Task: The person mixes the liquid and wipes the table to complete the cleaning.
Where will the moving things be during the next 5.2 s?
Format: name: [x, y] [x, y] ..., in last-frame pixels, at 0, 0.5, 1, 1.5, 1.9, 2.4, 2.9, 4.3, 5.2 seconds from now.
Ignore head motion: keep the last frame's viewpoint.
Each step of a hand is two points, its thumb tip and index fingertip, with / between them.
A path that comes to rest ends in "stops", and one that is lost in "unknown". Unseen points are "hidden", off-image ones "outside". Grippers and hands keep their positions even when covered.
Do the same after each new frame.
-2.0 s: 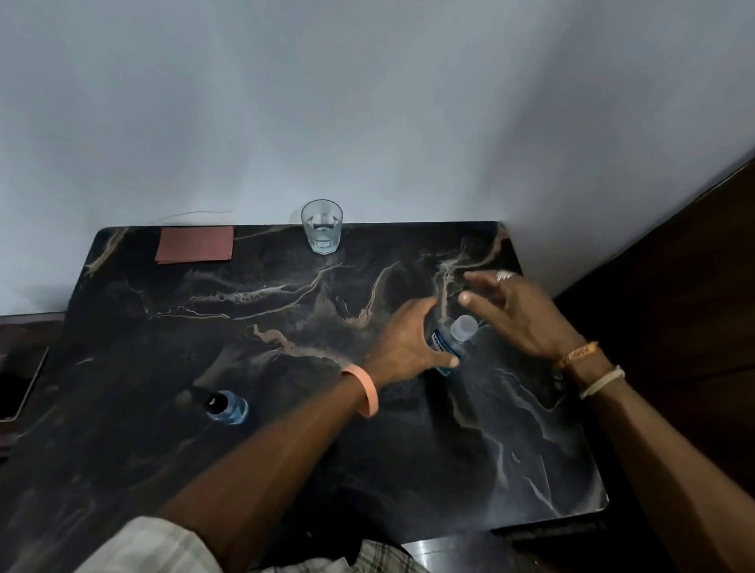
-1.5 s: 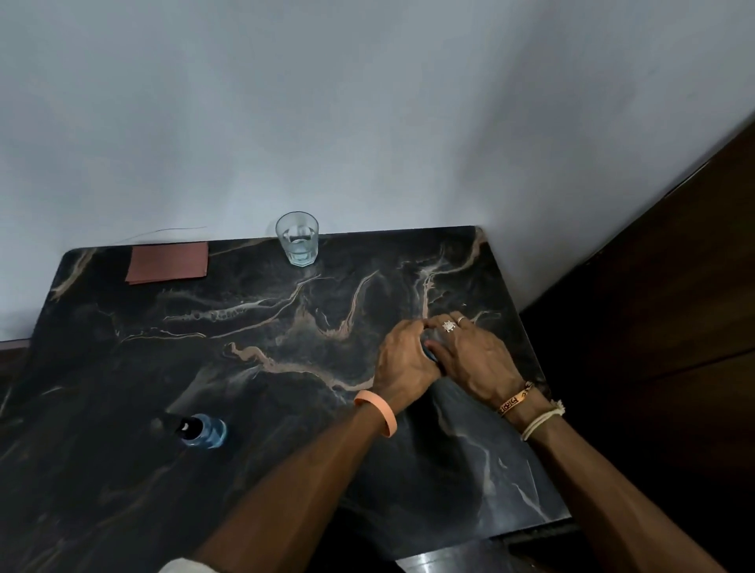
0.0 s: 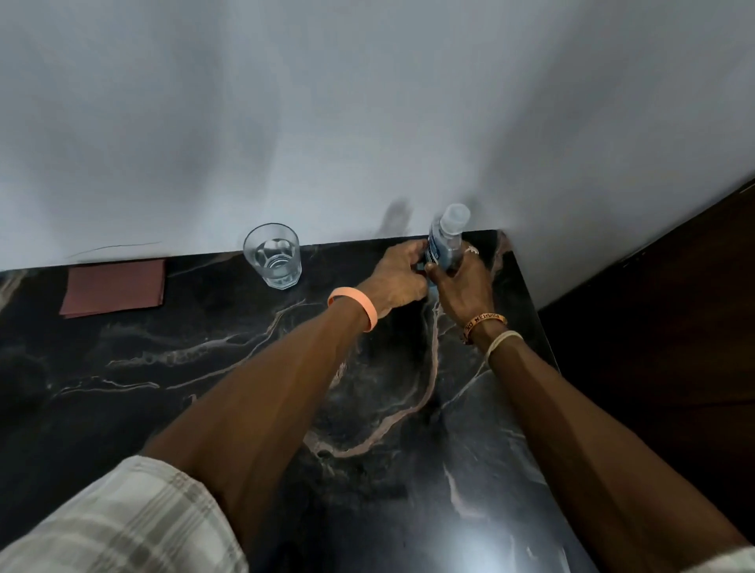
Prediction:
small blue bottle with black pump: [138, 533] [138, 533] [138, 533] [138, 533] [140, 531] [140, 529] [149, 525] [161, 319] [185, 273]
left hand: [423, 298]/[444, 255] [413, 296]/[430, 249] [386, 343]/[386, 308] [222, 572]/[211, 540] outside/[101, 546] [143, 554]/[125, 531] [171, 552]/[130, 522] [183, 369]/[155, 323] [158, 316]/[164, 277]
right hand: [427, 265]/[440, 246] [425, 260]/[441, 243] [426, 309]/[459, 272] [224, 488]/[221, 425] outside/[125, 491] outside/[123, 517] [132, 572]/[141, 520] [133, 354]/[152, 304] [165, 294]/[179, 263]

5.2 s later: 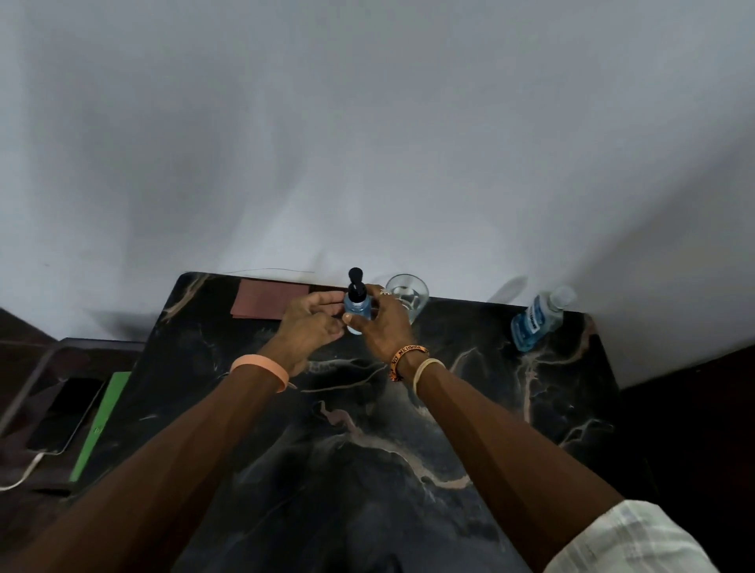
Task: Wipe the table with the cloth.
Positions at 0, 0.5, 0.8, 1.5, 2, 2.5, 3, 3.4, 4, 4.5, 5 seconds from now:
small blue bottle with black pump: [357, 302] [351, 303] [354, 285] stops
folded pink cloth: [269, 299] [269, 299] [269, 299] [269, 299] [277, 301] [289, 309] [370, 387] [410, 448] [392, 437] [373, 564] [401, 567]
left hand: [339, 331]/[343, 302] [330, 328]/[342, 300] [335, 312]/[345, 286] [270, 293]/[251, 285] [261, 306]/[247, 299] [269, 311]/[263, 302] [350, 393]/[341, 368] [376, 478]/[348, 432] [330, 532]/[268, 467] [328, 534]/[271, 474] outside/[400, 570]
right hand: [344, 315]/[354, 294] [338, 314]/[349, 299] [344, 297]/[349, 282] [328, 330]/[360, 307] [313, 338]/[333, 315] [309, 332]/[329, 303] [389, 397]/[397, 382] [425, 473]/[440, 421] [398, 467]/[402, 430] outside/[371, 568] outside/[390, 561]

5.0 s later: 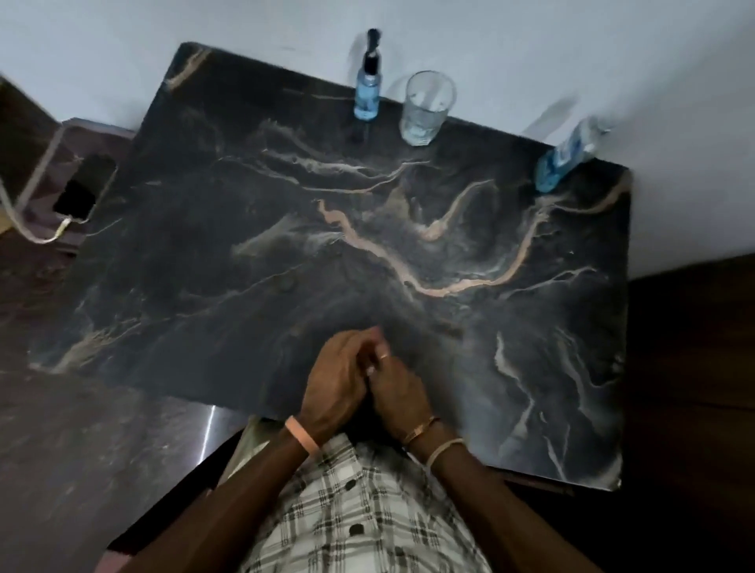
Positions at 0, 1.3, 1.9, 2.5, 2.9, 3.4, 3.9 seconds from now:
folded pink cloth: [373, 340] [418, 303] [407, 216] [284, 168] [252, 96] [230, 77] [281, 169]
left hand: [362, 358]/[371, 338] [410, 341]/[423, 315] [352, 246]/[357, 225] [260, 177]/[264, 160] [227, 160]/[224, 144] [192, 160]/[188, 144] [200, 175]/[200, 163]
right hand: [362, 355]/[364, 333] [431, 333]/[422, 300] [417, 229]/[412, 197] [291, 195]/[274, 164] [263, 105]/[242, 75] [230, 85]/[208, 60] [273, 165]/[270, 155]

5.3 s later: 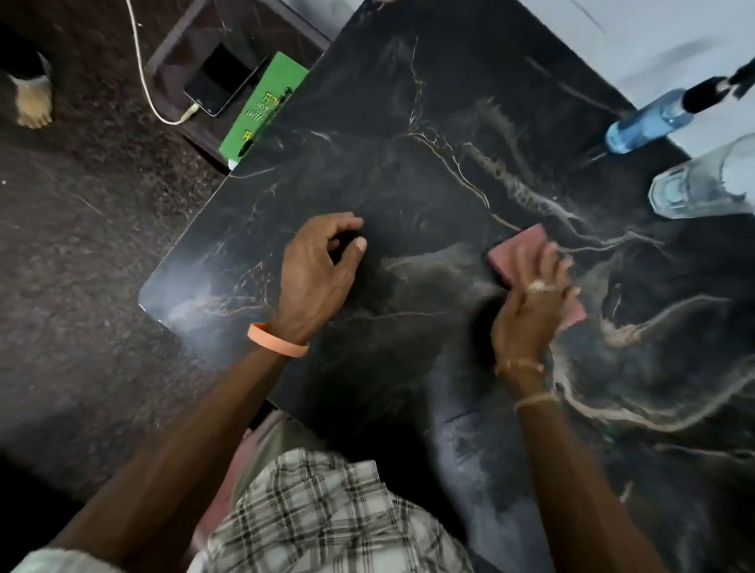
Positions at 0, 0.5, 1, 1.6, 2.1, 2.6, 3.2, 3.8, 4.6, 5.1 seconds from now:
folded pink cloth: [528, 268] [398, 319] [324, 277] [482, 346] [434, 345] [538, 435] [600, 470] [630, 477] [534, 298] [662, 349]
left hand: [358, 239]/[357, 222] [370, 263]/[376, 245] [254, 197]/[253, 186] [378, 269]/[382, 258] [416, 291]/[401, 263] [569, 411]/[570, 368] [596, 464]/[573, 415] [589, 460]/[603, 431] [496, 317]/[488, 284] [552, 345]/[556, 312]
right hand: [523, 293]/[526, 247] [391, 333]/[362, 308] [318, 298]/[284, 282] [478, 361]/[470, 333] [387, 365]/[374, 338] [497, 451]/[484, 414] [576, 485]/[573, 449] [613, 482]/[617, 436] [518, 310]/[541, 274] [649, 359]/[673, 324]

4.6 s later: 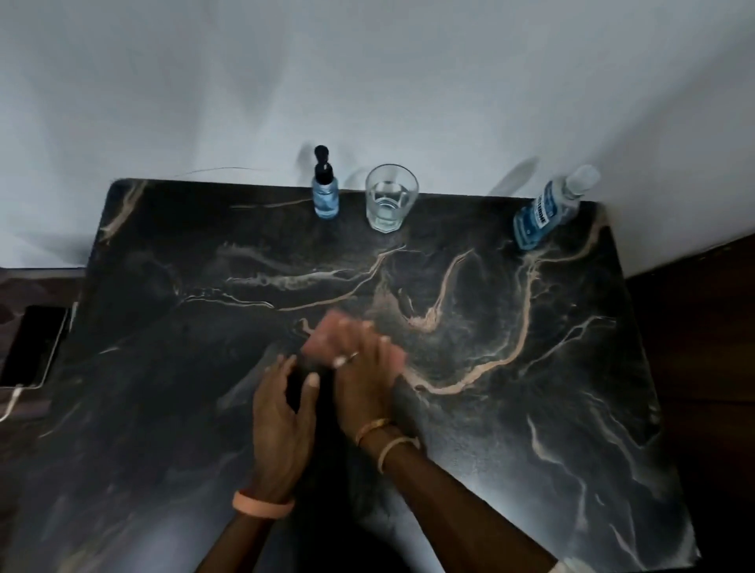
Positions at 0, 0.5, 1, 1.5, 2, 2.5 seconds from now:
folded pink cloth: [344, 343] [453, 309] [545, 436] [574, 469] [531, 487] [492, 455]
left hand: [314, 381]/[300, 360] [367, 369]/[360, 342] [513, 422]/[509, 392] [580, 469]/[535, 449] [517, 444]/[525, 425] [468, 391]/[472, 380]
right hand: [340, 359]/[335, 324] [451, 322]/[447, 289] [529, 451]/[535, 411] [541, 483]/[524, 451] [487, 496]/[483, 464] [467, 462]/[467, 409]

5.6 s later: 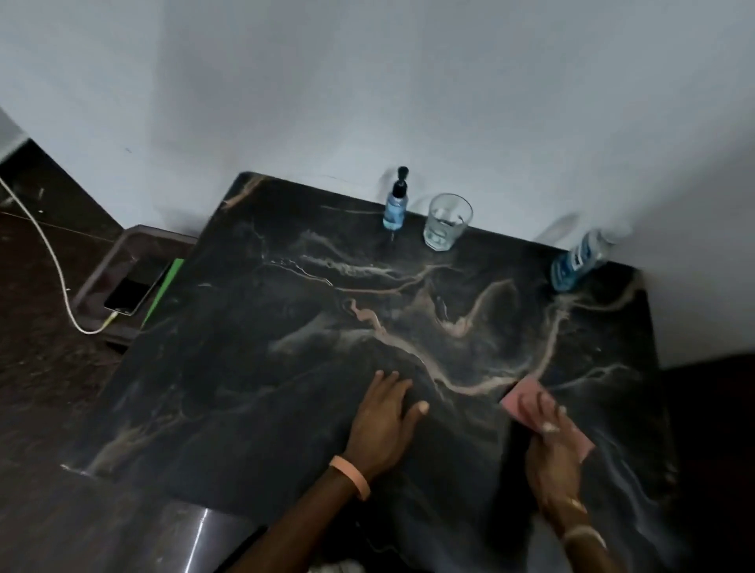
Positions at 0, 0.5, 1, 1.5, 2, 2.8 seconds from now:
folded pink cloth: [539, 413] [568, 501] [555, 495] [455, 350] [433, 326] [389, 368]
left hand: [423, 399]/[410, 375] [428, 445]/[418, 418] [421, 440]/[418, 419] [344, 370]/[347, 361] [322, 323]/[324, 313] [351, 338]/[355, 331]
right hand: [535, 426]/[518, 391] [555, 521]/[542, 477] [553, 543]/[546, 489] [452, 379]/[457, 347] [431, 356]/[438, 324] [398, 382]/[377, 359]

